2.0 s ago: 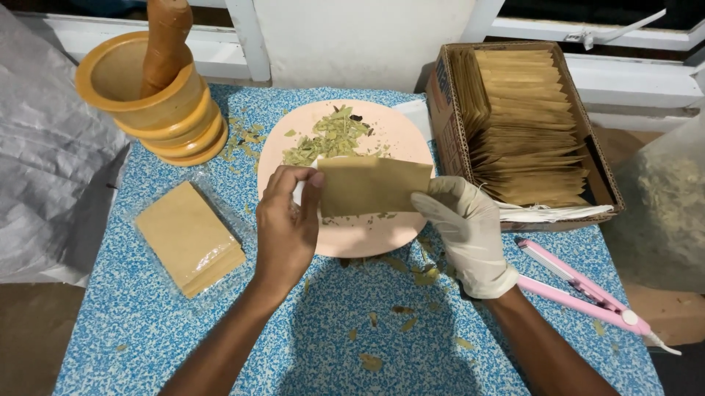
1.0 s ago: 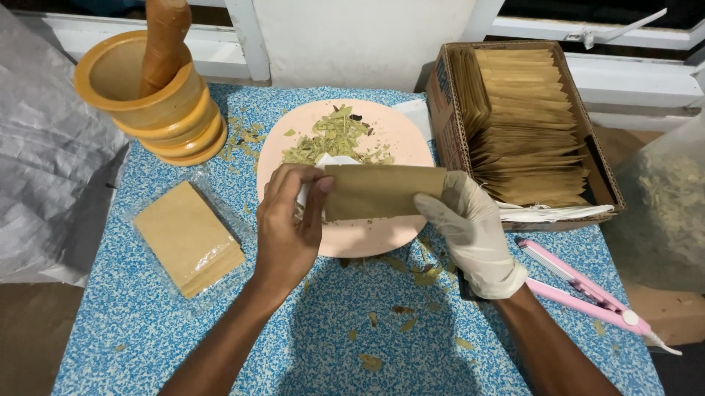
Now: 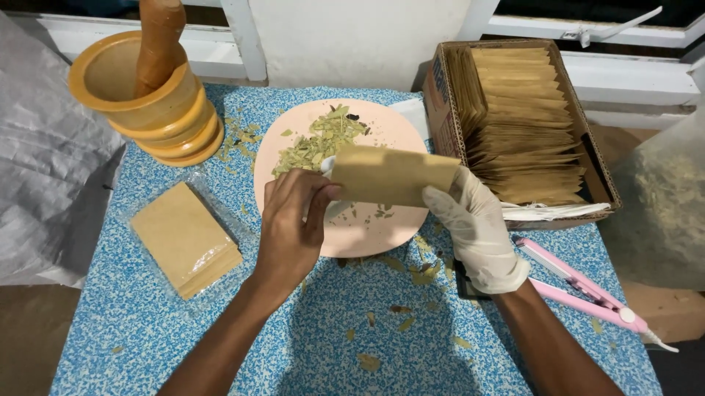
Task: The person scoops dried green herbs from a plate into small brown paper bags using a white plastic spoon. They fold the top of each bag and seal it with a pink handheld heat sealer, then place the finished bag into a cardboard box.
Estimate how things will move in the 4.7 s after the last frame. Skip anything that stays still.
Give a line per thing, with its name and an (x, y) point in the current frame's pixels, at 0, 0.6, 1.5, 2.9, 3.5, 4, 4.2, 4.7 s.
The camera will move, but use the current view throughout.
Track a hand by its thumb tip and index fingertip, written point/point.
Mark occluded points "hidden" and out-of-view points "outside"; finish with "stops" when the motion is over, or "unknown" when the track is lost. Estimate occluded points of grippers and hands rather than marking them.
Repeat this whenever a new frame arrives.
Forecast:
brown paper pouch: (393, 177) (382, 189) (366, 209) (344, 223) (344, 226) stops
white herb-filled tea bag: (321, 176) (313, 173) (314, 164) (363, 184) (369, 189) (376, 201) stops
left hand: (334, 188)/(335, 193) (327, 183)/(330, 181) (322, 179)/(324, 167) (388, 263)/(366, 192) (385, 253)/(370, 199) (389, 261)/(377, 210) (390, 262)/(378, 212) (381, 256)/(375, 210)
right hand: (416, 187)/(415, 167) (409, 201)/(404, 187) (414, 205)/(396, 191) (404, 243)/(373, 231) (414, 220)/(386, 237) (379, 274)/(393, 283) (385, 277)/(401, 285) (382, 250)/(394, 262)

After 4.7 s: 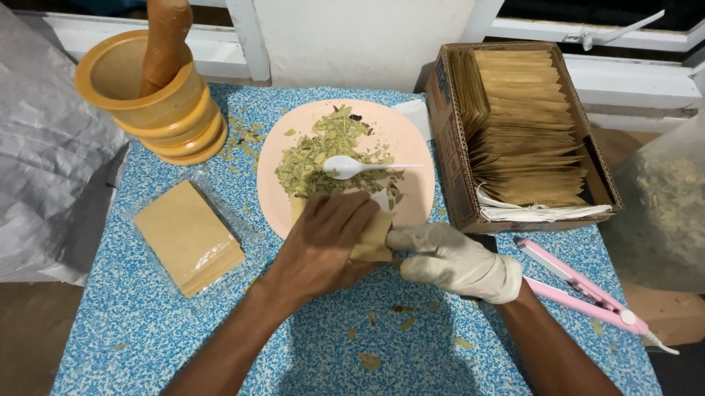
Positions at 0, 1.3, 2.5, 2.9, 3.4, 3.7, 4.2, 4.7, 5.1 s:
brown paper pouch: (348, 229) (338, 215) (336, 214) (336, 214) (336, 215) (336, 217) stops
white herb-filled tea bag: (378, 201) (421, 182) (403, 207) (404, 208) (399, 208) (396, 210) (394, 214) stops
left hand: (383, 257)/(377, 211) (384, 238)/(351, 187) (385, 241)/(348, 178) (383, 245)/(353, 177) (382, 248)/(356, 180) (385, 246)/(356, 183) (381, 244)/(360, 187) (373, 248)/(362, 189) (377, 251)/(362, 188)
right hand: (385, 251)/(396, 263) (413, 199)/(425, 168) (394, 227)/(406, 189) (387, 227)/(394, 193) (392, 222)/(396, 195) (399, 218)/(402, 198) (395, 213)/(402, 206) (406, 196)/(407, 187) (405, 202)/(401, 188)

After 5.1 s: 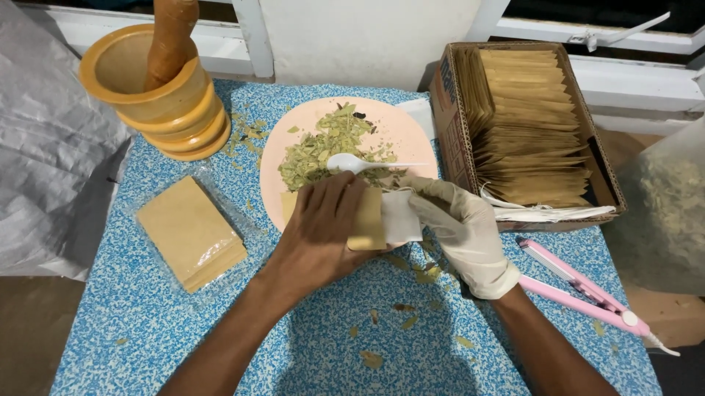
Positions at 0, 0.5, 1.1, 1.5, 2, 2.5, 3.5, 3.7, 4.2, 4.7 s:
white herb-filled tea bag: (397, 217) (395, 222) (395, 225) (400, 232) (398, 230) (393, 213) (390, 220) (388, 224) (391, 232) (393, 243)
left hand: (380, 250)/(366, 186) (379, 252)/(367, 192) (385, 259)/(369, 199) (387, 266)/(377, 205) (386, 262)/(372, 203) (382, 251)/(364, 188) (381, 253)/(365, 194) (382, 257)/(367, 197) (391, 268)/(370, 196) (389, 274)/(375, 204)
right hand: (409, 200)/(405, 187) (403, 214)/(393, 195) (402, 217)/(402, 197) (405, 211)/(399, 198) (401, 225)/(392, 209) (420, 205)/(423, 166) (421, 218)/(398, 197) (408, 221)/(392, 205) (400, 227)/(391, 215) (395, 233)/(387, 222)

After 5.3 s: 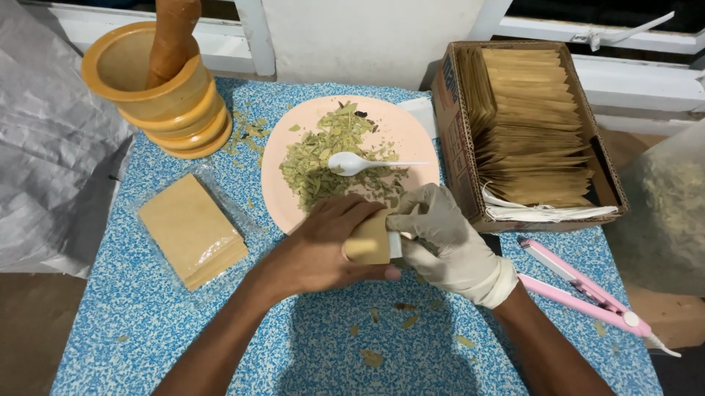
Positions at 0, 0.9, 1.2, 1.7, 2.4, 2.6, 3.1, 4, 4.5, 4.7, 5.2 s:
brown paper pouch: (352, 235) (350, 232) (353, 233) (360, 236) (369, 247) (365, 242) (351, 219) (376, 225) (388, 237) (382, 243) (378, 246)
left hand: (394, 282)/(381, 212) (390, 280)/(378, 207) (392, 278)/(384, 204) (396, 280)/(393, 213) (409, 299)/(403, 223) (409, 294)/(396, 215) (403, 263)/(373, 176) (382, 211)/(377, 198) (382, 212)/(352, 236) (373, 208)/(344, 239) (367, 216)/(350, 241)
right hand: (390, 231)/(388, 229) (397, 238)/(384, 237) (386, 244)/(376, 251) (392, 277)/(400, 271) (395, 273)/(417, 274) (404, 256)/(393, 266) (400, 232)/(388, 218) (391, 217)/(385, 215) (390, 218)/(389, 225) (395, 225)/(383, 227) (386, 226)/(389, 242)

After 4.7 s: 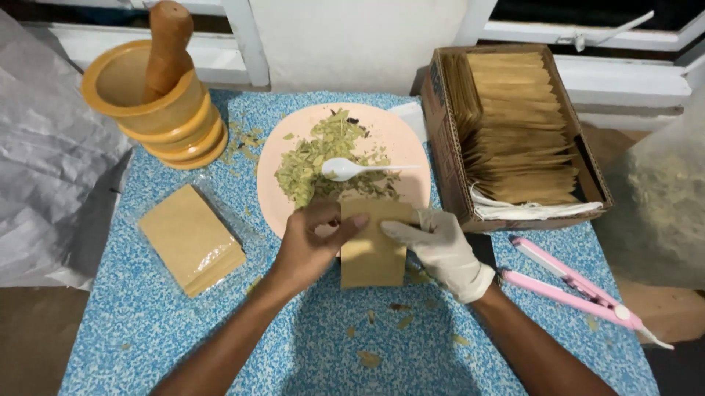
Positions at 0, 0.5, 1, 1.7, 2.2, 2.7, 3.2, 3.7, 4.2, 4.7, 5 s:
brown paper pouch: (374, 243) (372, 246) (375, 246) (378, 238) (375, 232) (373, 229) (369, 225) (365, 224) (361, 226) (358, 224) (355, 228)
pink handheld heat sealer: (569, 286) (569, 286) (569, 286) (569, 286) (569, 286) (569, 286) (572, 288) (566, 297) (488, 261) (410, 197) (414, 205)
left hand: (365, 210)/(337, 240) (360, 218)/(344, 243) (357, 222)/(360, 220) (359, 221)/(359, 222) (356, 218)/(354, 219) (352, 218)/(352, 215) (348, 214)/(348, 210) (345, 210)/(345, 207) (344, 210)/(344, 203) (342, 208)/(342, 203) (345, 213)/(345, 212)
right hand: (387, 226)/(376, 229) (378, 227)/(382, 243) (381, 229)/(383, 226) (393, 230)/(394, 228) (391, 226)/(394, 217) (507, 298)/(513, 260) (532, 307)/(561, 247) (530, 311)/(545, 263) (456, 283)/(471, 221) (379, 209)/(372, 196) (382, 229)/(405, 176)

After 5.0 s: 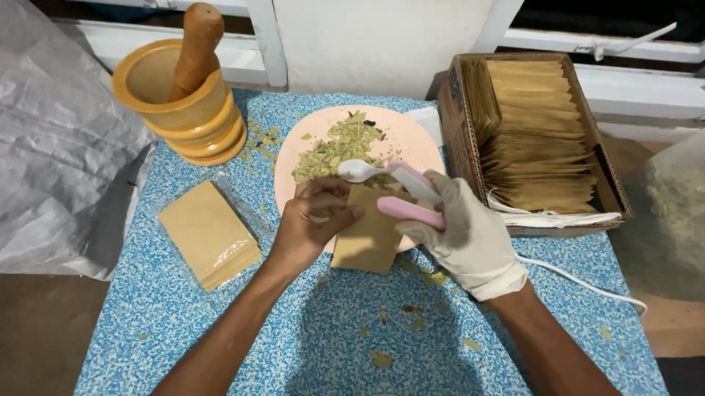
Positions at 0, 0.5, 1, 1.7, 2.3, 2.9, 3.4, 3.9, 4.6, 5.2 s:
brown paper pouch: (369, 229) (379, 244) (384, 248) stops
pink handheld heat sealer: (432, 209) (434, 225) (429, 231) stops
left hand: (360, 214)/(359, 213) (370, 229)/(369, 225) (374, 235)/(375, 227) (377, 237)/(379, 229) (375, 237)/(378, 228) (376, 239)/(378, 231) (378, 239)/(380, 230) (376, 237)/(378, 231) stops
right hand: (398, 231)/(421, 180) (409, 223)/(393, 188) (422, 211)/(387, 205) (430, 207)/(383, 215) (432, 206)/(380, 210) (435, 208)/(379, 214) (432, 226)/(391, 230) (431, 206)/(406, 217) (416, 215)/(422, 220) (399, 240)/(426, 241)

